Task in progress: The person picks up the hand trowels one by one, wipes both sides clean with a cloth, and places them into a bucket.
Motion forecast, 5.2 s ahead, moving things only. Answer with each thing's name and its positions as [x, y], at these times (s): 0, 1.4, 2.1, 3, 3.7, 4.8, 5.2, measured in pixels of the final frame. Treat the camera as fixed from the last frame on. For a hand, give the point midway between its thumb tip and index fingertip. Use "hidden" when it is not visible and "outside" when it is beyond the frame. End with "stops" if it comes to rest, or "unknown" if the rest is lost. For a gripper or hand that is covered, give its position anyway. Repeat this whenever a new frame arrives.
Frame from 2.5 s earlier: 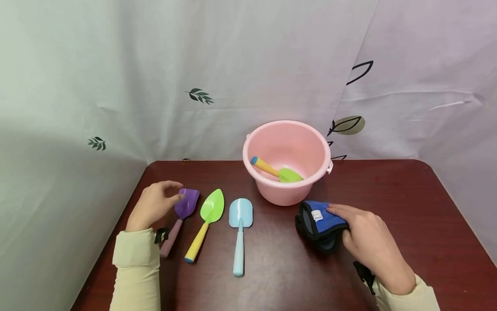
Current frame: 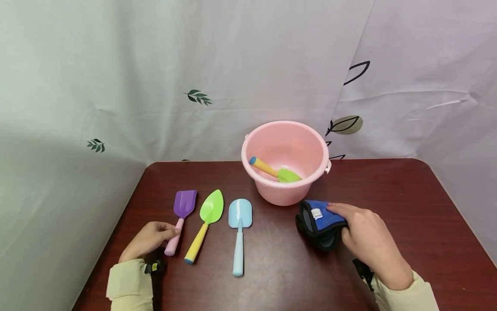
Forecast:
purple trowel with pink handle: [181, 219] [200, 213] [226, 226] [249, 227] [260, 233] stops
blue cloth with black trim: [321, 225] [321, 225] [321, 225] [320, 222] [312, 227] [291, 231] [292, 233]
left hand: [171, 235] [190, 230] [211, 244] [231, 240] [241, 237] [257, 235] [258, 235]
right hand: [337, 217] [336, 217] [337, 217] [338, 216] [332, 224] [303, 231] [295, 239]

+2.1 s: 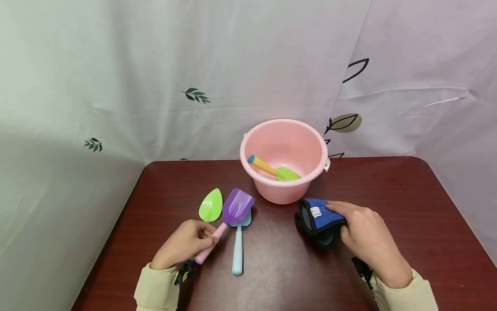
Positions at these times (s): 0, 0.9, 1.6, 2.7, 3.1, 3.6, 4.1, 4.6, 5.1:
purple trowel with pink handle: [225, 225] [248, 226] [259, 231] [261, 231] [259, 231] [258, 231] [262, 231] [266, 233] [269, 230]
blue cloth with black trim: [320, 223] [319, 220] [311, 225] [290, 230] [291, 232] [291, 232] [292, 231] [296, 233] [305, 229]
left hand: [210, 243] [230, 238] [240, 236] [256, 234] [257, 234] [257, 233] [256, 232] [253, 232] [248, 230]
right hand: [336, 216] [337, 214] [331, 222] [302, 229] [294, 237] [290, 242] [295, 241] [298, 240] [311, 235]

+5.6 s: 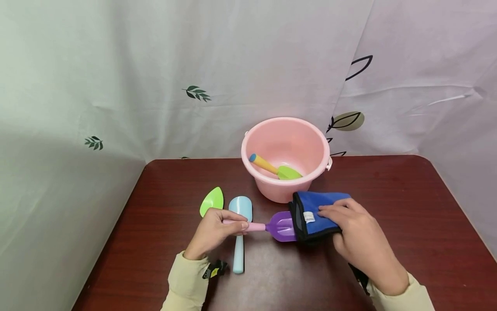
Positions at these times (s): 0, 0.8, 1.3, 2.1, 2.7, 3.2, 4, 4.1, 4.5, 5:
blue cloth with black trim: [321, 219] [301, 227] [292, 230] [293, 233] [304, 228] [314, 222] [335, 216] stops
left hand: [245, 227] [258, 234] [261, 233] [258, 228] [251, 225] [245, 223] [241, 223] [243, 224] [247, 227] [245, 231]
right hand: [327, 222] [311, 229] [300, 237] [293, 241] [306, 233] [317, 229] [336, 216] stops

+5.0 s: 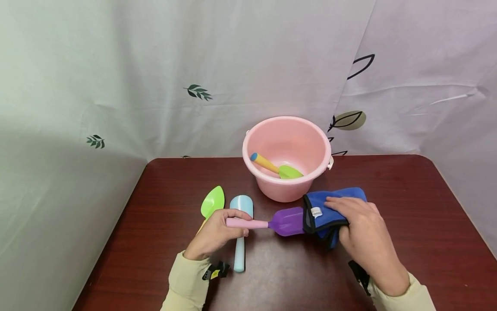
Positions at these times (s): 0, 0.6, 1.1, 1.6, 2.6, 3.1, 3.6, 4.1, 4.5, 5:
purple trowel with pink handle: [268, 225] [271, 230] [273, 232] [278, 233] [283, 239] [271, 233] [259, 230] stops
blue cloth with black trim: [335, 214] [334, 210] [331, 209] [328, 209] [320, 214] [300, 224] [292, 230] stops
left hand: [246, 230] [248, 228] [250, 228] [254, 232] [260, 238] [264, 236] [259, 233] [259, 235] [259, 237] [255, 231]
right hand: [338, 212] [339, 210] [342, 210] [341, 210] [328, 214] [304, 227] [296, 239] [294, 247] [293, 246] [297, 242]

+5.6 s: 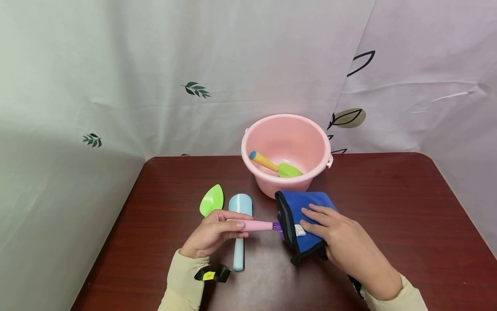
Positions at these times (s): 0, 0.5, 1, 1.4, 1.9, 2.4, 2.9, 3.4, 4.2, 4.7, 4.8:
purple trowel with pink handle: [272, 226] [268, 224] [270, 222] [269, 224] [260, 225] [262, 226] [270, 226] [275, 224] [273, 223] [270, 223] [267, 222]
blue cloth with black trim: [307, 225] [322, 222] [315, 218] [300, 225] [292, 230] [293, 230] [299, 228] [303, 226] [309, 224] [312, 221] [313, 220]
left hand: [245, 225] [239, 223] [243, 222] [252, 223] [256, 224] [254, 225] [253, 225] [251, 225] [244, 224] [240, 223] [238, 223]
right hand: [315, 230] [330, 227] [328, 219] [314, 229] [299, 238] [300, 239] [307, 235] [314, 231] [319, 228] [322, 226] [324, 225]

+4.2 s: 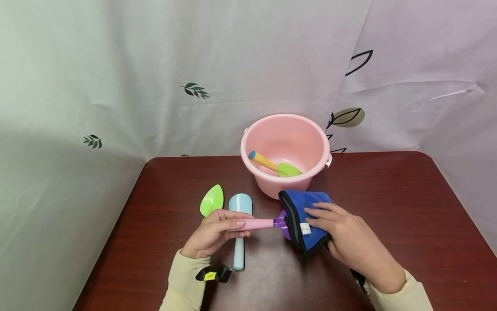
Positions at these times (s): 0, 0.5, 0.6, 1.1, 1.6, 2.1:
purple trowel with pink handle: [273, 223] [269, 222] [266, 221] [254, 221] [242, 226] hidden
blue cloth with black trim: [308, 223] [311, 220] [312, 220] [320, 220] [321, 223] hidden
left hand: [244, 224] [239, 223] [237, 222] [226, 221] [213, 223] unknown
right hand: [318, 227] [322, 225] [323, 224] [331, 221] [331, 218] unknown

